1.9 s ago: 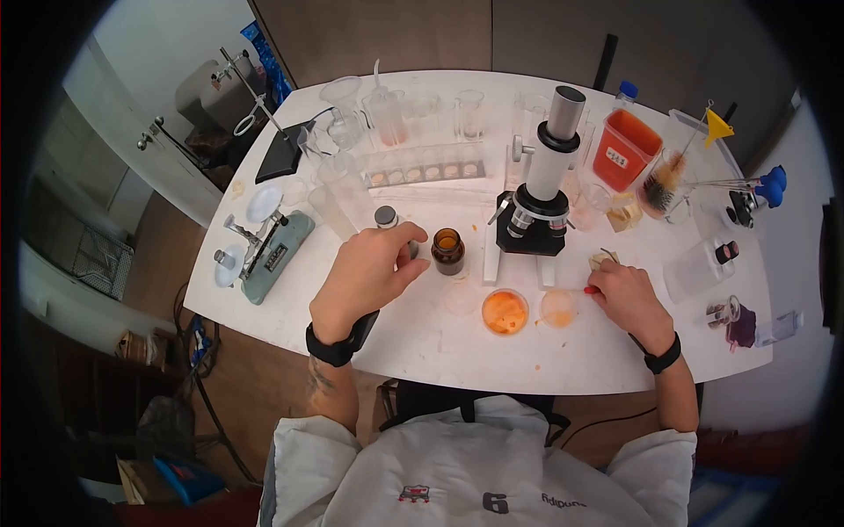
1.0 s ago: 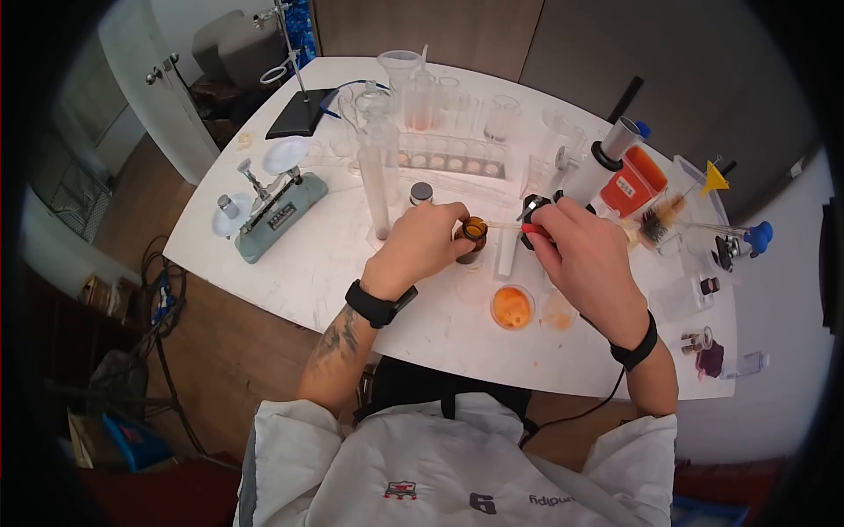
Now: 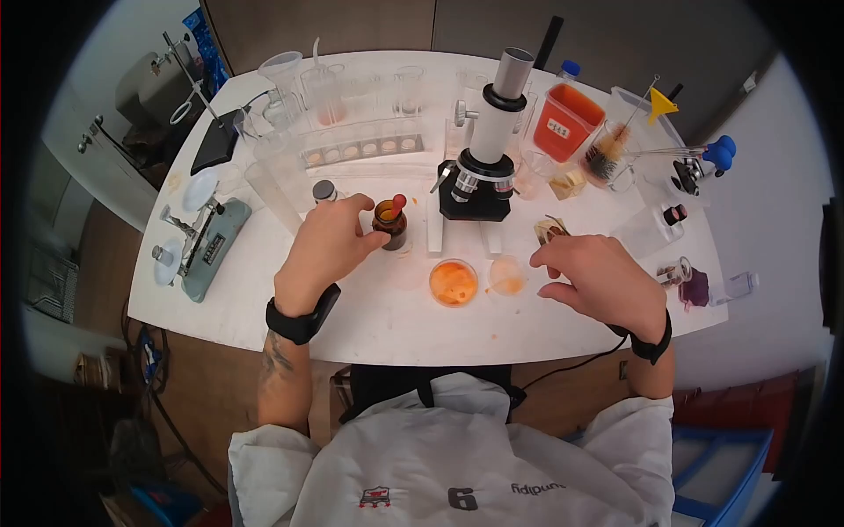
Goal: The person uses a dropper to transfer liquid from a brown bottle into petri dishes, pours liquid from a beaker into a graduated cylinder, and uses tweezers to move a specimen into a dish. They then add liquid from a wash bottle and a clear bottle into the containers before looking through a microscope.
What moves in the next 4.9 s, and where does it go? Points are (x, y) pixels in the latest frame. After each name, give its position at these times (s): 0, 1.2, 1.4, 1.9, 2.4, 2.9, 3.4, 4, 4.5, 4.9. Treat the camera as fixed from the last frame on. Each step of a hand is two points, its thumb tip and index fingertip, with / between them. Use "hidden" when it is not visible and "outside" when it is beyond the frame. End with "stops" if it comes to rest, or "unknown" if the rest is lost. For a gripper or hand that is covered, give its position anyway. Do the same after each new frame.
glass microscope slide: hidden (511, 274) (513, 274) (517, 265) (498, 207) (498, 199) (500, 191) hidden hidden hidden
left hand: (379, 237)/(369, 212) (417, 294)/(412, 272) (417, 293)/(413, 270) (416, 283)/(409, 262) (427, 259)/(416, 239) (424, 226)/(415, 205) (423, 166)/(414, 140) (470, 194)/(452, 103) (466, 192)/(453, 103) (471, 197)/(458, 98)
right hand: (551, 290)/(542, 261) (533, 286)/(528, 261) (535, 289)/(525, 264) (539, 280)/(539, 258) (506, 223)/(514, 199) (513, 212)/(513, 193) (512, 201)/(505, 188) (523, 129)/(510, 107) (517, 131)/(507, 109) (513, 136)/(514, 107)

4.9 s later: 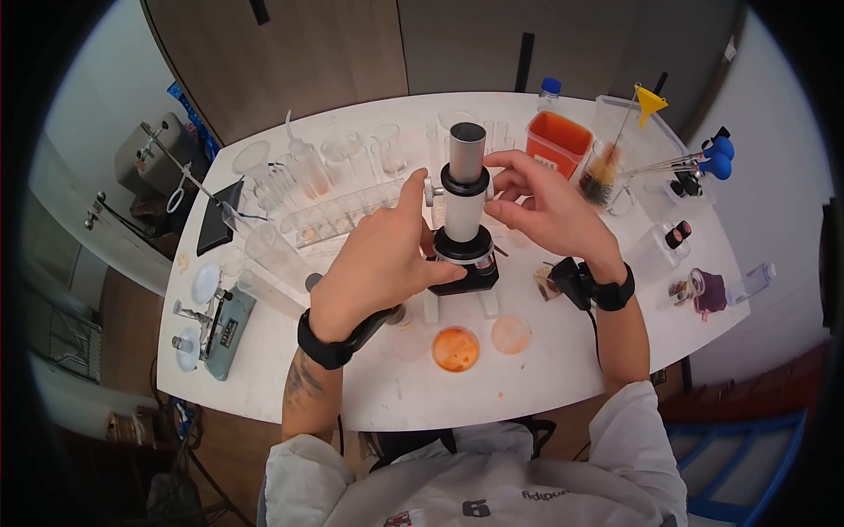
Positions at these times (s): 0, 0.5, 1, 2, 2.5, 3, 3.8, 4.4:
left hand: (452, 278)/(423, 173) (451, 275)/(435, 169) (457, 270)/(434, 177) (452, 266)/(441, 179) (438, 252)/(439, 180) (421, 247)/(426, 188) (443, 281)/(435, 195) (440, 279)/(433, 196)
right hand: (486, 206)/(484, 169) (475, 278)/(485, 181) (488, 274)/(484, 180) (482, 295)/(468, 213) stops

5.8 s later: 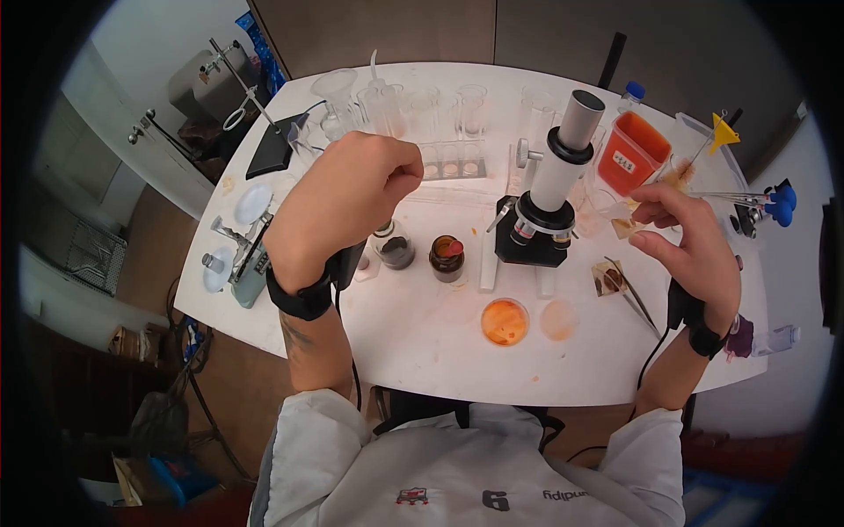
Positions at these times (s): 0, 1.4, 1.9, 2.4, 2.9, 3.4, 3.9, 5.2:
slim graduated cylinder: (360, 260) (360, 260) (336, 260) (357, 136) (439, 177) (435, 186) stops
wide clear graduated cylinder: (340, 189) (340, 189) (340, 189) (340, 189) (340, 189) (340, 189) hidden (344, 209)
left hand: (405, 182)/(408, 176) (332, 241)/(301, 184) (337, 249)/(317, 221) (354, 117)/(321, 77) (452, 165)/(436, 137) (446, 169)/(430, 139) (405, 120)/(379, 95) (339, 202)/(311, 155)
right hand: (634, 240)/(638, 199) (658, 287)/(670, 220) (657, 286)/(666, 220) (654, 290)/(664, 222) (657, 284)/(669, 218) (653, 284)/(666, 216) (652, 286)/(665, 220) (650, 293)/(657, 226)

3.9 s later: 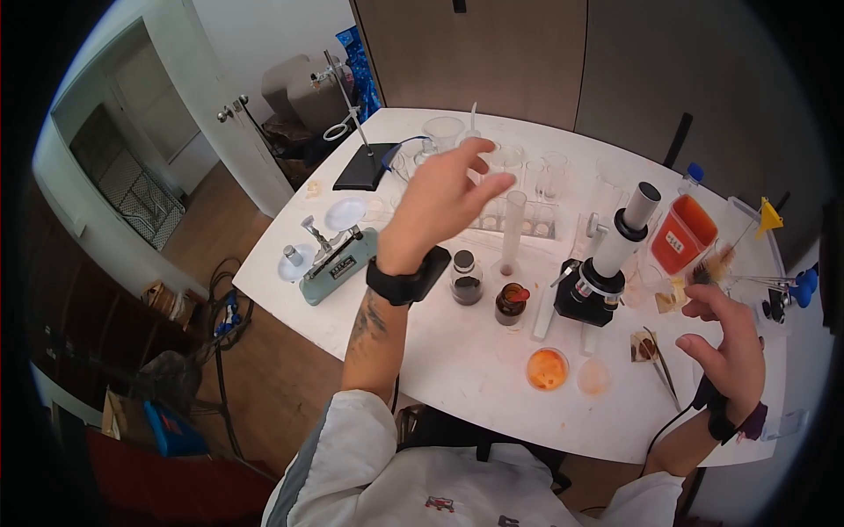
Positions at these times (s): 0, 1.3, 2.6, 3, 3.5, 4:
slim graduated cylinder: (512, 235) (512, 235) (512, 235) (512, 235) (520, 211) (466, 296)
wide clear graduated cylinder: hidden (431, 241) (422, 217) stops
left hand: (508, 181)/(488, 153) (432, 235)/(415, 187) (482, 263)/(474, 226) (516, 234)/(506, 192) (521, 206)/(515, 183) (486, 309)/(485, 258)

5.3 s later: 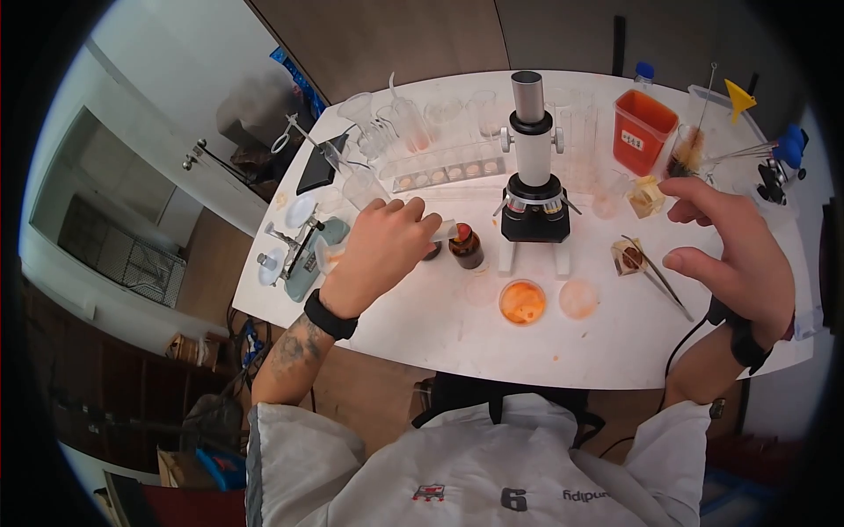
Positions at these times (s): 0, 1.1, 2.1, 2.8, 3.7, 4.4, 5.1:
slim graduated cylinder: (388, 244) (389, 233) (375, 218) (431, 145) (459, 179) stops
left hand: (427, 248)/(425, 232) (425, 244)/(433, 224) (399, 219)/(391, 193) (425, 129)/(414, 117) (452, 164)/(446, 150) (454, 170)/(447, 155) (421, 138)/(404, 135)

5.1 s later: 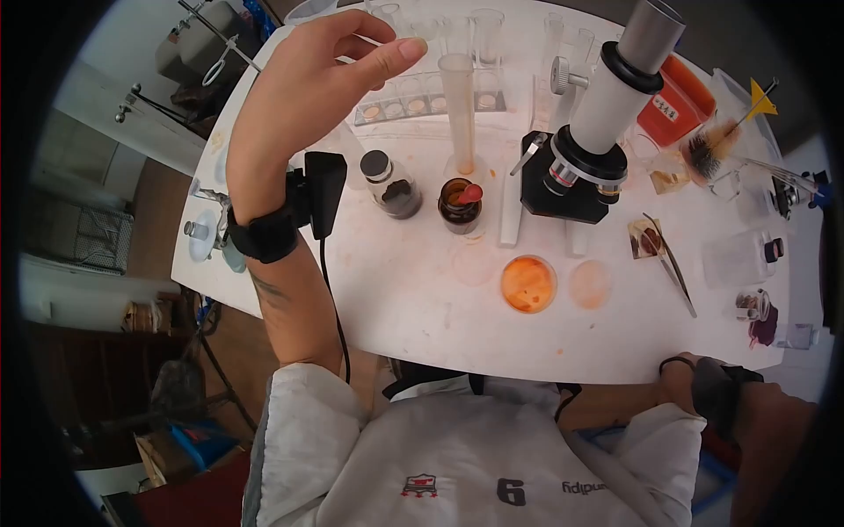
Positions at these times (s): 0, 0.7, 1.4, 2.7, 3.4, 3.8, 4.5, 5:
left hand: (425, 49)/(387, 46) (426, 54)/(392, 53) (427, 56)/(391, 46) (357, 116)/(350, 160) (433, 172)/(413, 203) (413, 180)/(426, 206) (447, 159)/(449, 171) (469, 215)/(496, 200)

